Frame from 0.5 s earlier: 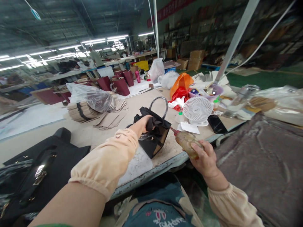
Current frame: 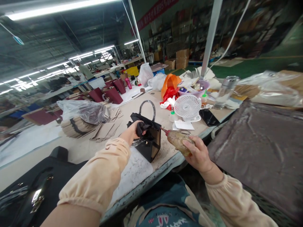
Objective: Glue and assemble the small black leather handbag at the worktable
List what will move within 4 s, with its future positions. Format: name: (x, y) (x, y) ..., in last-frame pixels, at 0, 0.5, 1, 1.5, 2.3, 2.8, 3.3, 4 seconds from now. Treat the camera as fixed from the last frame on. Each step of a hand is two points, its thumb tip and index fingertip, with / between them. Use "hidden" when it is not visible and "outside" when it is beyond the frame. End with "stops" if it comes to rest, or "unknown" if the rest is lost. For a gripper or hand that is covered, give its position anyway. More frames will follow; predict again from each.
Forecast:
amber glue bottle with red nozzle: (179, 140) (179, 142) (177, 142) (180, 141) (179, 144) (179, 145) (180, 143) (178, 150)
right hand: (184, 147)/(183, 143) (179, 148)/(185, 140) (176, 149)/(183, 141) (184, 139)/(188, 139) (184, 140)/(185, 142) (184, 142)/(186, 144) (183, 142)/(188, 141) (181, 148)/(186, 147)

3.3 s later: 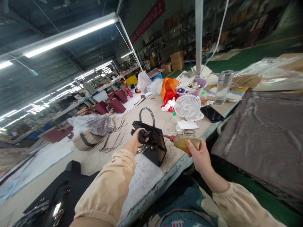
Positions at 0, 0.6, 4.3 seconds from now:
small black leather handbag: (151, 144) (152, 144) (122, 137)
amber glue bottle with red nozzle: (185, 143) (184, 150) (235, 164)
left hand: (146, 132)/(145, 132) (147, 131)/(146, 132) (118, 149)/(115, 148)
right hand: (188, 141)/(193, 141) (187, 148)/(192, 147) (238, 165)/(220, 153)

